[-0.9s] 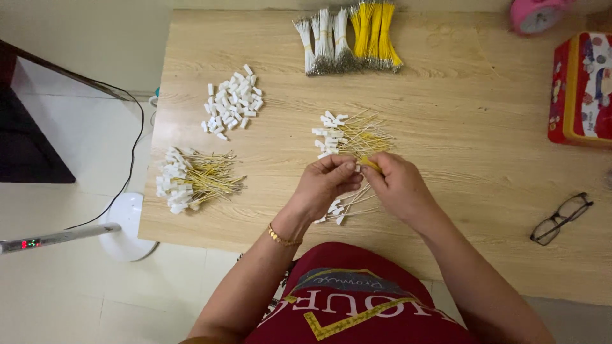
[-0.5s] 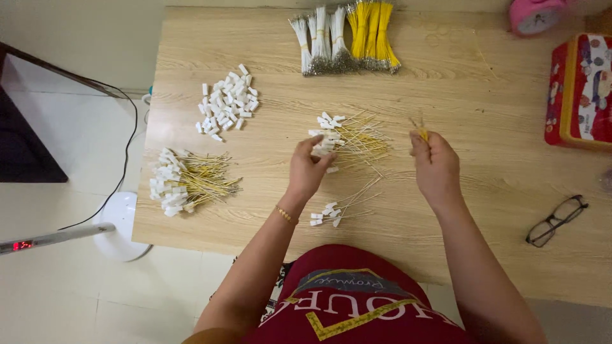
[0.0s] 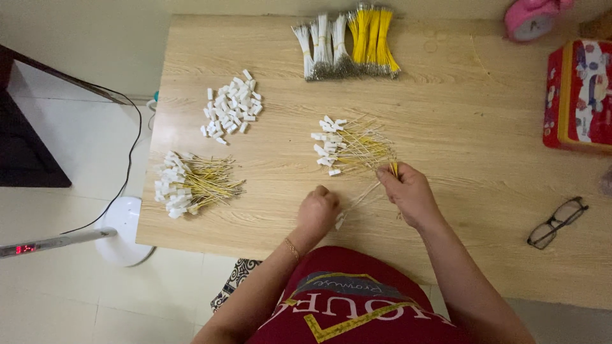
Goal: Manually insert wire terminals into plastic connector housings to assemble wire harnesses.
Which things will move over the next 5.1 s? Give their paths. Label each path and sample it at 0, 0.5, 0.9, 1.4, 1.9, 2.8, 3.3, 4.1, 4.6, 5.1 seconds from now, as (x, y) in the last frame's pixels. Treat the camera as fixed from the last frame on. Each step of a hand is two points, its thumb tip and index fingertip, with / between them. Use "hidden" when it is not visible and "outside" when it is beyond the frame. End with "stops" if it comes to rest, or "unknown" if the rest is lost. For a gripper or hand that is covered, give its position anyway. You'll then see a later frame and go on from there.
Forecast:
small bunch of yellow wires: (394, 169) (387, 174) (380, 179) (380, 178) (378, 178) (375, 175) (374, 175) (421, 152) (384, 179) (389, 178)
left hand: (337, 207)/(332, 202) (342, 190)/(347, 183) (347, 178)/(348, 177) (344, 168)/(346, 171) (339, 163)/(340, 171) (343, 167)/(341, 174) (341, 173)/(350, 169) (339, 193)/(339, 179) (333, 225)/(330, 217) (330, 216)/(328, 212)
right hand: (380, 173)/(382, 176) (371, 183)/(372, 181) (368, 186)/(365, 185) (366, 184)/(364, 177) (364, 185)/(366, 183) (363, 185)/(364, 183) (367, 184)/(366, 179) (414, 152)/(415, 143) (371, 182)/(374, 181) (373, 187)/(376, 184)

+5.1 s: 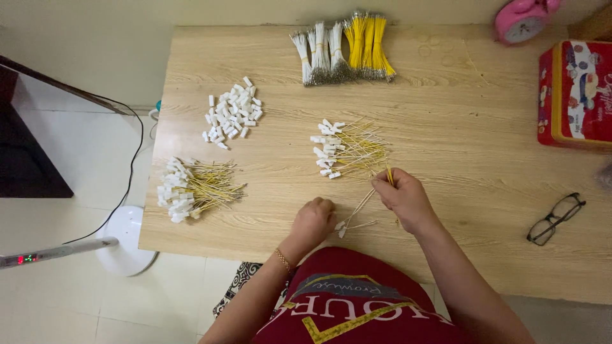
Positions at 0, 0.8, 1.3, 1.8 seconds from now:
small bunch of yellow wires: (390, 177) (380, 178) (379, 177) (371, 179)
left hand: (332, 217)/(330, 213) (347, 174)/(352, 171) (344, 175)/(350, 174) (345, 176)/(349, 175)
right hand: (374, 185)/(377, 183) (366, 184)/(363, 184) (367, 187)/(371, 186) (362, 189)/(368, 193)

